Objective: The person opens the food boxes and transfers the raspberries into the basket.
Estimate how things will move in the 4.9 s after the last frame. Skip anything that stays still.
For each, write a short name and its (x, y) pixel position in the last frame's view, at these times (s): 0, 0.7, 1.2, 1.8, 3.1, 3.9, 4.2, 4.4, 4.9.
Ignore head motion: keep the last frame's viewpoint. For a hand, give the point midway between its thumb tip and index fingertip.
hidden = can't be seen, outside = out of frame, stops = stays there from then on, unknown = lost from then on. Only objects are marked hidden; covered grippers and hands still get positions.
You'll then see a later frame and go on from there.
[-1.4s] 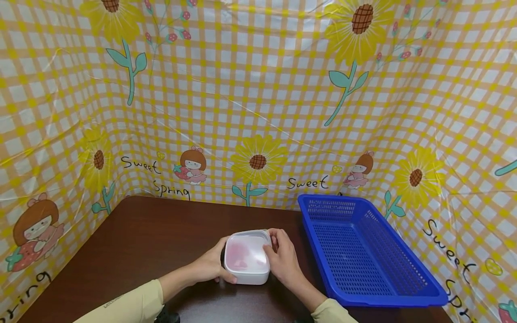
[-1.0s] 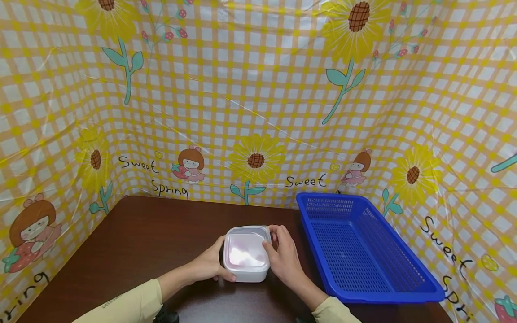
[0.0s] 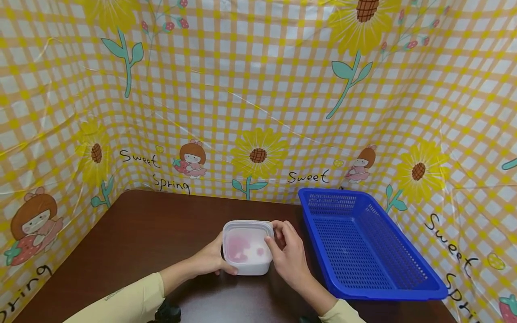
translucent plastic lid: (248, 242) (256, 242) (260, 214) (250, 213) (247, 219) stops
right hand: (281, 231) (288, 226) (291, 218) (284, 217) (275, 214) (275, 227) (276, 230) (277, 228) (276, 223)

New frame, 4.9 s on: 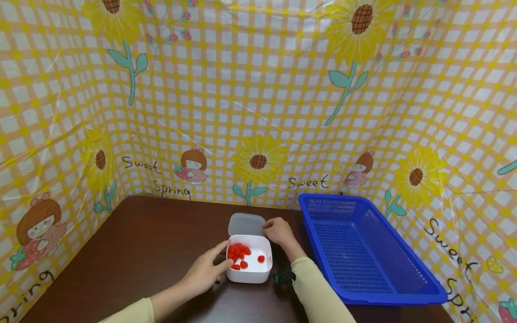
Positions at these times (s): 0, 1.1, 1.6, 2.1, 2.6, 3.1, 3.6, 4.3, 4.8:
right hand: (276, 228) (257, 233) (251, 239) (248, 242) (247, 243) (247, 242) (246, 244) stops

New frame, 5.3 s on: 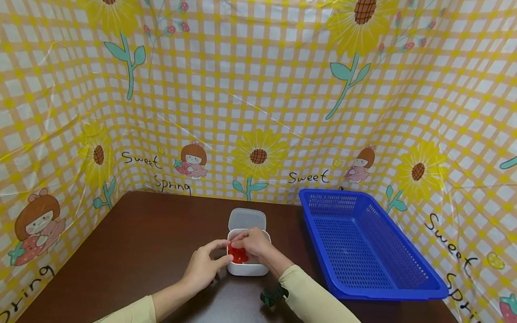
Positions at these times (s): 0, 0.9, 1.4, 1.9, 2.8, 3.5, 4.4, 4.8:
red raspberry: hidden (232, 243) (233, 240) (235, 234) (248, 218) (277, 198) (307, 192) (314, 194)
right hand: (246, 243) (247, 240) (247, 238) (252, 231) (263, 216) (291, 197) (320, 189) (329, 192)

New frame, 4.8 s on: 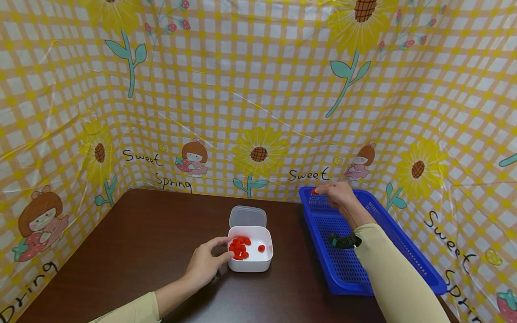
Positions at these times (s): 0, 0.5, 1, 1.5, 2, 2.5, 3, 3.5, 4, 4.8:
red raspberry: (314, 191) (324, 200) (335, 210) (346, 224) stops
right hand: (329, 190) (345, 198) (353, 209) (360, 213) (352, 205) (338, 197) (316, 197) (301, 202) (284, 210) (265, 221)

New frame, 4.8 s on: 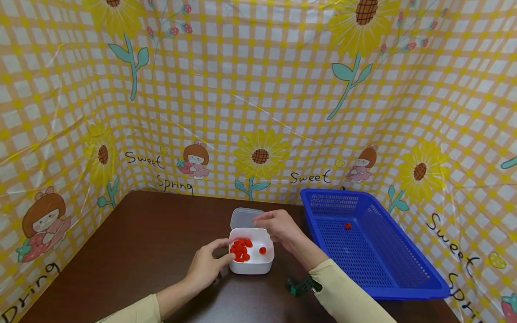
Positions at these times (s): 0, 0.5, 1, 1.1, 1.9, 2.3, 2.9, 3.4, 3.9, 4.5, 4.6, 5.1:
right hand: (267, 222) (260, 229) (255, 233) (254, 235) (253, 237) (253, 240) stops

